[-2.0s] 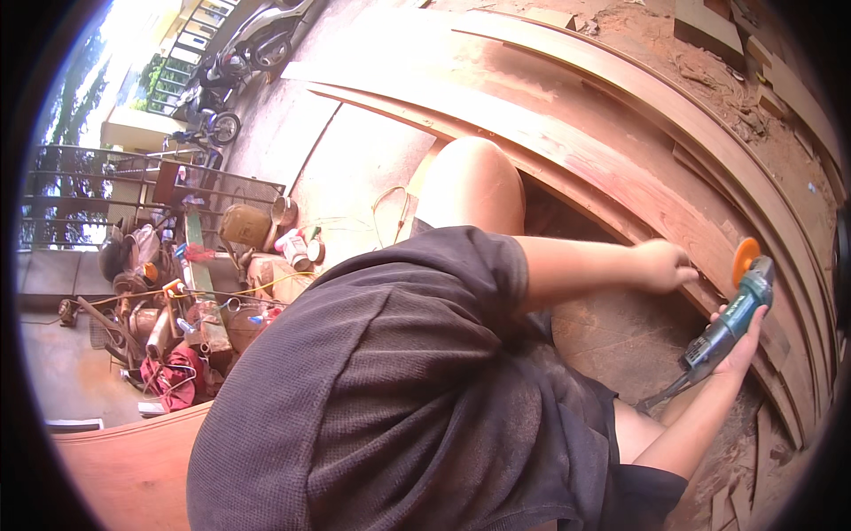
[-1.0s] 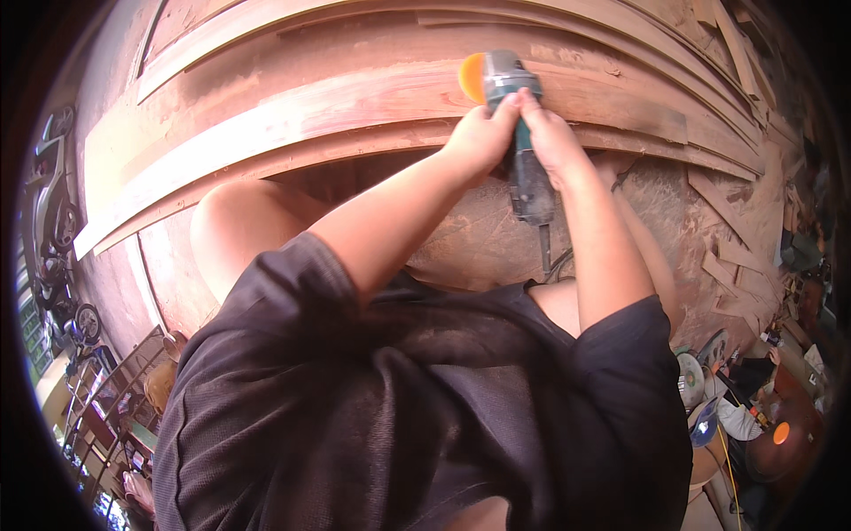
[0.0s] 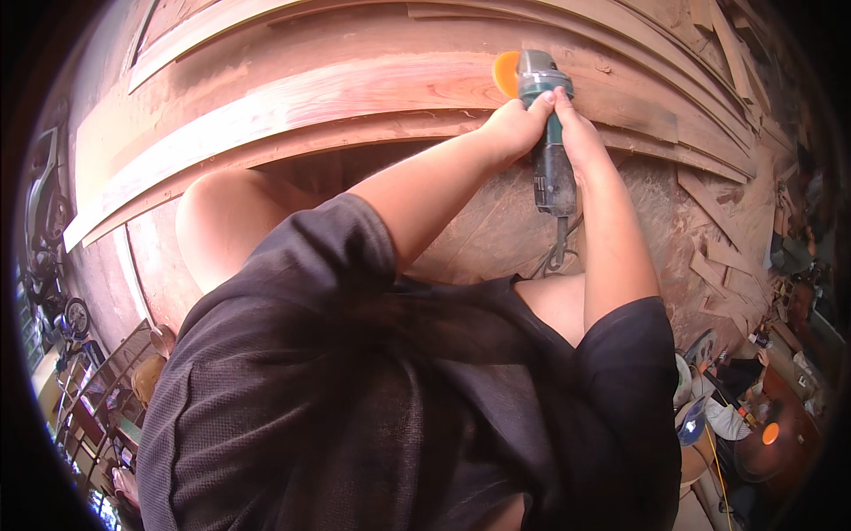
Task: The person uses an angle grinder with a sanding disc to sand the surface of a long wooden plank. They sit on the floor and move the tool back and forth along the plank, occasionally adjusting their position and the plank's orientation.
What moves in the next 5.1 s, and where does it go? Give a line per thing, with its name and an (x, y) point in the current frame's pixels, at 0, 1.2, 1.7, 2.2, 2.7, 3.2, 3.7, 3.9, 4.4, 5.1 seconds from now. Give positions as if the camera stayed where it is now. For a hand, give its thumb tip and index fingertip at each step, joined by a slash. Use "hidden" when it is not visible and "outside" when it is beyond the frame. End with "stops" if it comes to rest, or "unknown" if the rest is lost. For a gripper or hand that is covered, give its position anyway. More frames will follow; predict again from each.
teal angle grinder with orange sanding disc: (549, 130) (518, 130) (487, 121) (473, 124) (494, 142) (489, 157) (481, 164) (553, 166) (390, 148) (492, 129)
left hand: (551, 93)/(536, 120) (521, 90)/(509, 112) (475, 87)/(483, 104) (469, 82)/(465, 97) (481, 108)/(483, 127) (485, 119)/(483, 138) (469, 137)/(475, 145) (556, 135)/(543, 153) (370, 116)/(396, 128) (489, 87)/(485, 104)
right hand: (557, 86)/(532, 106) (528, 84)/(504, 104) (482, 79)/(474, 106) (477, 76)/(465, 105) (490, 99)/(481, 129) (499, 113)/(480, 133) (476, 129)/(471, 149) (563, 129)/(536, 143) (376, 105)/(396, 126) (500, 81)/(483, 103)

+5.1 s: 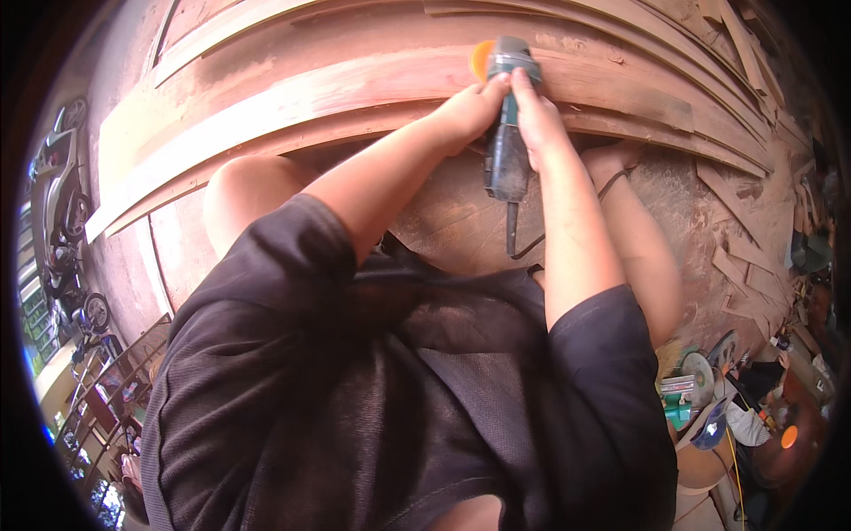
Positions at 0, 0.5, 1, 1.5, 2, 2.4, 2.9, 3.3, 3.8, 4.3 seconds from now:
teal angle grinder with orange sanding disc: (509, 117) (498, 113) (455, 110) (543, 133) (533, 130) (480, 134) (578, 148) (477, 150) (600, 152) (428, 154)
left hand: (503, 76)/(501, 94) (480, 76)/(481, 97) (435, 72)/(446, 85) (529, 100)/(527, 112) (524, 92)/(517, 111) (463, 100)/(473, 108) (575, 113)/(563, 132) (467, 113)/(470, 122) (602, 120)/(581, 138) (413, 125)/(423, 125)
right hand: (514, 70)/(499, 94) (487, 68)/(482, 99) (446, 63)/(450, 93) (541, 91)/(529, 116) (538, 84)/(521, 108) (472, 93)/(481, 119) (590, 109)/(566, 120) (474, 110)/(484, 130) (611, 115)/(584, 127) (416, 122)/(440, 132)

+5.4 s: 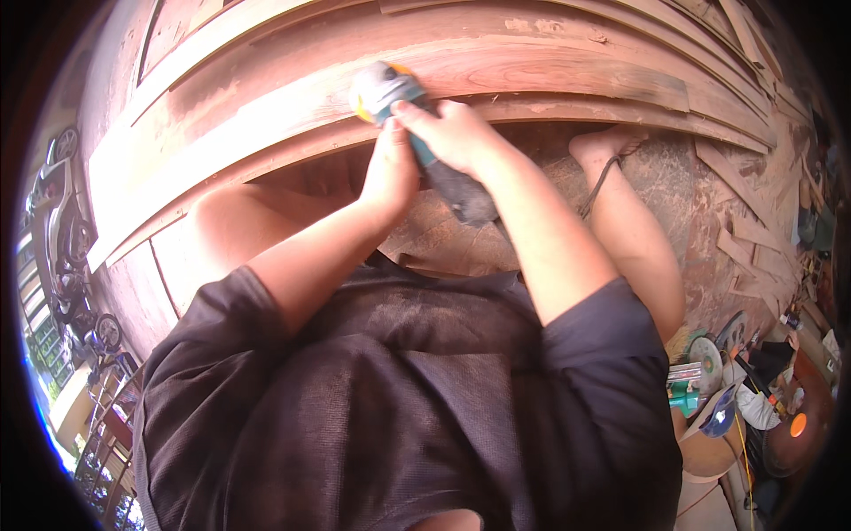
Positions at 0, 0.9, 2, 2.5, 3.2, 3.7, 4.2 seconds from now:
teal angle grinder with orange sanding disc: (420, 143) (378, 124) (461, 141) (615, 137) (665, 164) (642, 148) (522, 129)
long wooden plank with dark-streaked end: (320, 92) (320, 92) (320, 92) (320, 92) (243, 142) (260, 130) (255, 124)
left hand: (398, 115)/(418, 121) (351, 93)/(375, 97) (442, 108)/(455, 111) (578, 109)/(560, 70) (360, 121)/(365, 80) (447, 133)/(439, 99) (517, 84)/(517, 116)
right hand: (400, 104)/(429, 123) (357, 82)/(387, 99) (450, 100)/(468, 121) (651, 113)/(613, 113) (713, 175)/(662, 127) (702, 142)/(629, 103) (528, 85)/(506, 101)

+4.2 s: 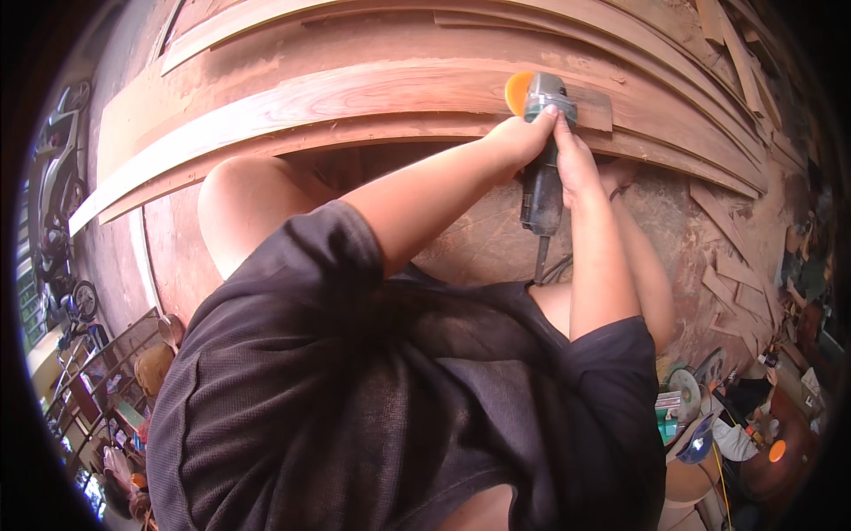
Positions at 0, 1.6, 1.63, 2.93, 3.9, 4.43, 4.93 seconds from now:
teal angle grinder with orange sanding disc: (545, 149) (536, 139) (545, 139) (508, 135) (501, 151) (484, 166) (475, 143)
left hand: (550, 107)/(540, 137) (516, 96)/(507, 122) (535, 96)/(520, 122) (503, 93)/(505, 122) (491, 112)/(493, 141) (466, 134)/(473, 151) (459, 104)/(463, 123)
right hand: (558, 109)/(532, 122) (525, 91)/(513, 117) (545, 91)/(529, 115) (513, 86)/(498, 108) (505, 107)/(491, 127) (471, 126)/(470, 146) (467, 98)/(461, 121)

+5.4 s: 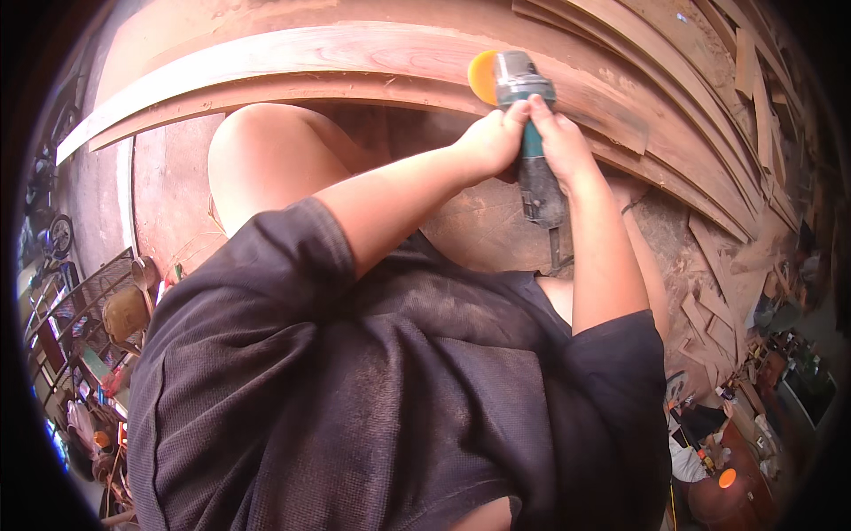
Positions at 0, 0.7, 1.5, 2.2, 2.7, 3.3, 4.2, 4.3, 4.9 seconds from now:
teal angle grinder with orange sanding disc: (531, 137) (461, 125) (617, 179) (630, 193) (562, 152) (590, 151) (601, 147) (568, 134) (626, 171)
left hand: (522, 98)/(522, 132) (440, 84)/(461, 111) (635, 149)/(611, 170) (655, 166)/(631, 181) (572, 114)/(555, 132) (611, 112)/(581, 134) (613, 110)/(596, 134) (577, 92)/(566, 114) (644, 142)/(624, 164)
right hand: (532, 95)/(517, 118) (454, 78)/(462, 100) (642, 152)/(610, 157) (657, 169)/(628, 172) (581, 119)/(567, 136) (612, 117)/(586, 134) (626, 115)/(597, 127) (590, 98)/(575, 122) (651, 146)/(621, 154)

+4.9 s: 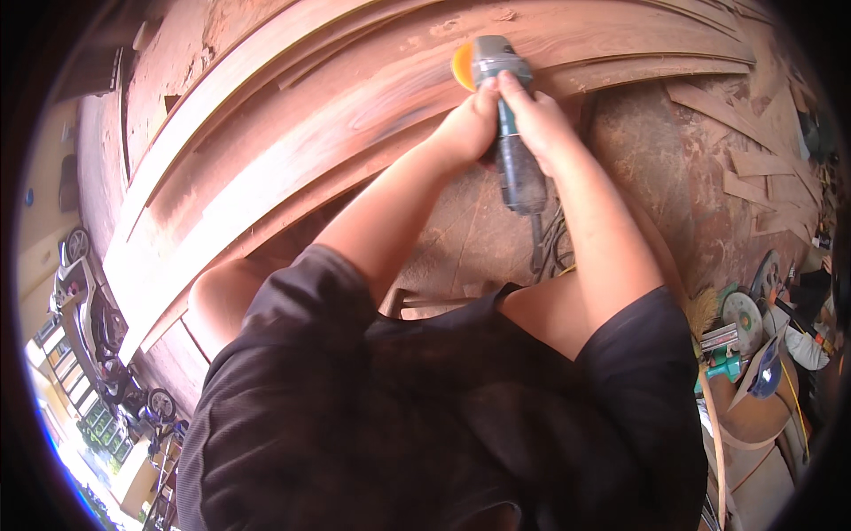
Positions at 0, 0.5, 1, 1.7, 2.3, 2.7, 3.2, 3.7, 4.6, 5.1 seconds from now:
teal angle grinder with orange sanding disc: (507, 122) (470, 143) (438, 136) (498, 130) (493, 155) (452, 157) (463, 151) (406, 149) (625, 145) (712, 182)
long wooden plank with dark-streaked end: (259, 179) (259, 179) (259, 179) (259, 179) (259, 179) (259, 179) (259, 179) (259, 179) (238, 202) (268, 152)
left hand: (490, 78)/(506, 112) (442, 97)/(467, 121) (412, 91)/(439, 118) (490, 80)/(505, 120) (472, 117)/(496, 140) (431, 115)/(445, 127) (429, 116)/(452, 118) (370, 113)/(395, 123) (429, 158)/(400, 122) (270, 198)/(243, 162)
right hand: (502, 74)/(495, 105) (450, 99)/(474, 123) (424, 92)/(434, 111) (500, 82)/(494, 107) (480, 113)/(494, 129) (437, 116)/(452, 135) (438, 116)/(456, 135) (375, 110)/(404, 132) (685, 128)/(618, 123) (764, 208)/(725, 152)

